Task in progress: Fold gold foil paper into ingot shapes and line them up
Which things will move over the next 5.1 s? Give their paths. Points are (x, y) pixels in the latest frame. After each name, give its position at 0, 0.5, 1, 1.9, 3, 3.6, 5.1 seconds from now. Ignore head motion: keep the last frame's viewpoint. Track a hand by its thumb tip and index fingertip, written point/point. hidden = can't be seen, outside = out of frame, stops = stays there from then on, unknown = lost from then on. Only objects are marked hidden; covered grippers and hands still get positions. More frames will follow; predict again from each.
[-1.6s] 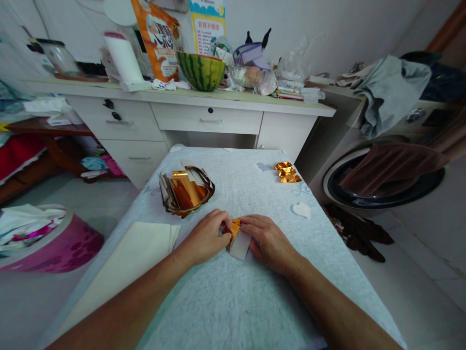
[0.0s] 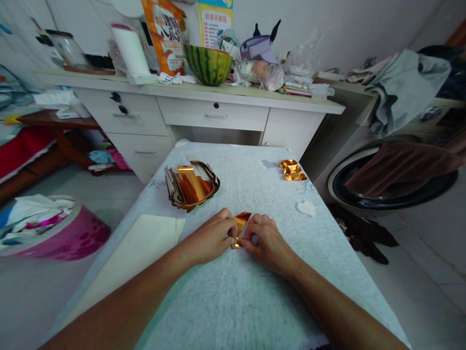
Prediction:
left hand: (232, 239)/(236, 241) (236, 242)/(234, 243) (234, 241)/(234, 243) (236, 243)/(234, 243) (237, 245)/(234, 243) (236, 246)/(235, 243) (237, 246)/(244, 237)
right hand: (244, 242)/(245, 244) (244, 240)/(246, 243) (244, 241)/(246, 244) (245, 240)/(245, 243) (242, 242)/(244, 239) (251, 241)/(256, 227) (261, 211)/(257, 217)

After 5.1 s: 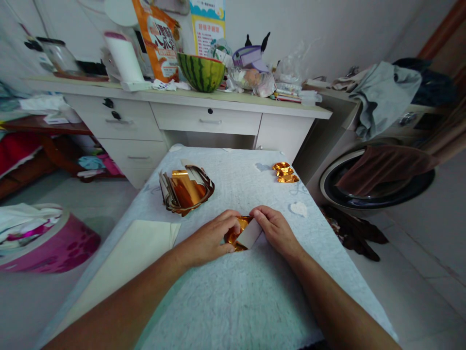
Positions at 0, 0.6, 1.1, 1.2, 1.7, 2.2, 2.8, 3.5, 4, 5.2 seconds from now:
gold foil paper with white backing: (244, 232) (243, 221) (239, 230) (239, 233) (238, 232) (238, 231) (236, 234) stops
left hand: (231, 248)/(238, 239) (234, 230)/(234, 217) (230, 218)/(231, 217) (230, 220)/(232, 220) (228, 218)/(225, 211) (229, 224)/(226, 215) (221, 223)/(222, 218) (225, 235)/(239, 224) (225, 253)/(233, 241) (237, 258)/(240, 242)
right hand: (254, 212)/(250, 219) (255, 218)/(256, 217) (248, 230)/(247, 215) (247, 232)/(242, 217) (248, 233)/(243, 212) (247, 230)/(240, 214) (246, 234)/(236, 224) (245, 234)/(233, 230) (250, 246)/(233, 229) (250, 240)/(246, 240)

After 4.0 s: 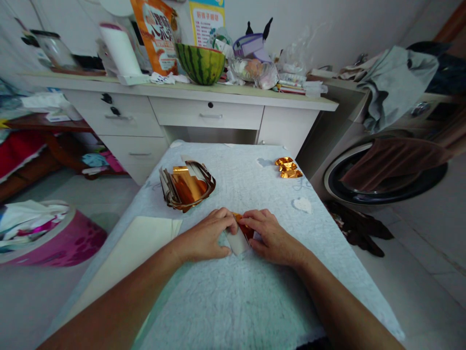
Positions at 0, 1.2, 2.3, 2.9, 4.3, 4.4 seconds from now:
left hand: (228, 249)/(235, 237) (240, 255)/(243, 239) (238, 236)/(238, 241) (237, 236)/(238, 240) (230, 237)/(238, 238) (231, 237)/(238, 238)
right hand: (253, 242)/(236, 225) (253, 236)/(249, 236) (248, 238)/(249, 240) (244, 242)/(249, 241) (238, 242)/(245, 239) (235, 242)/(244, 238)

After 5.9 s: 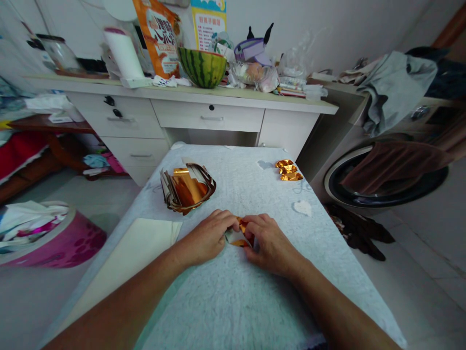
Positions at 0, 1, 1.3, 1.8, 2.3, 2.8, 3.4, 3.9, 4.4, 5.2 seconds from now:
gold foil paper with white backing: (240, 233) (245, 229) stops
left hand: (217, 238)/(238, 235) (230, 230)/(233, 233) (232, 233)/(234, 237) (231, 233)/(234, 237) (231, 234)/(234, 238) (231, 231)/(233, 233) (233, 229)/(232, 231) (235, 228)/(231, 232) (234, 226)/(230, 229) (231, 225)/(236, 224)
right hand: (250, 249)/(250, 244) (257, 239)/(258, 232) (259, 239)/(255, 233) (259, 236)/(260, 234) (260, 236)/(252, 238) (260, 234)/(254, 238) (256, 227)/(257, 233) stops

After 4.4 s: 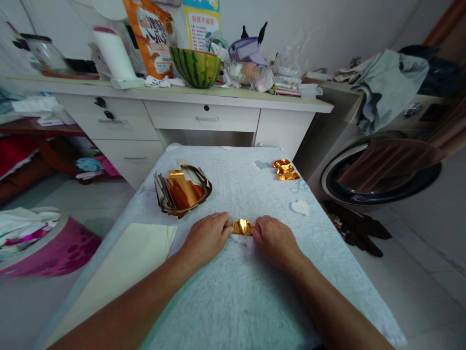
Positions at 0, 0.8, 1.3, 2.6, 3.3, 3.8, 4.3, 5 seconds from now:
left hand: (231, 228)/(227, 231) (228, 227)/(233, 226) (231, 229)/(241, 231) (227, 228)/(237, 229) (226, 226)/(238, 228) (227, 227)/(238, 229) (222, 229)/(237, 228) (241, 248)/(256, 245)
right hand: (255, 228)/(257, 234) (257, 227)/(257, 232) (257, 228)/(251, 232) (239, 228)/(249, 223) (257, 230)/(256, 214) (264, 233)/(256, 215) (257, 234)/(247, 224) (249, 232)/(246, 231)

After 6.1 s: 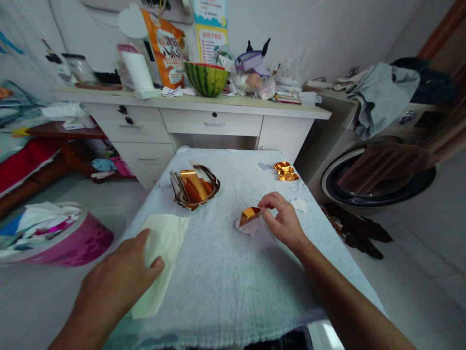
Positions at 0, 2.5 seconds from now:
right hand: (265, 211)/(259, 211) outside

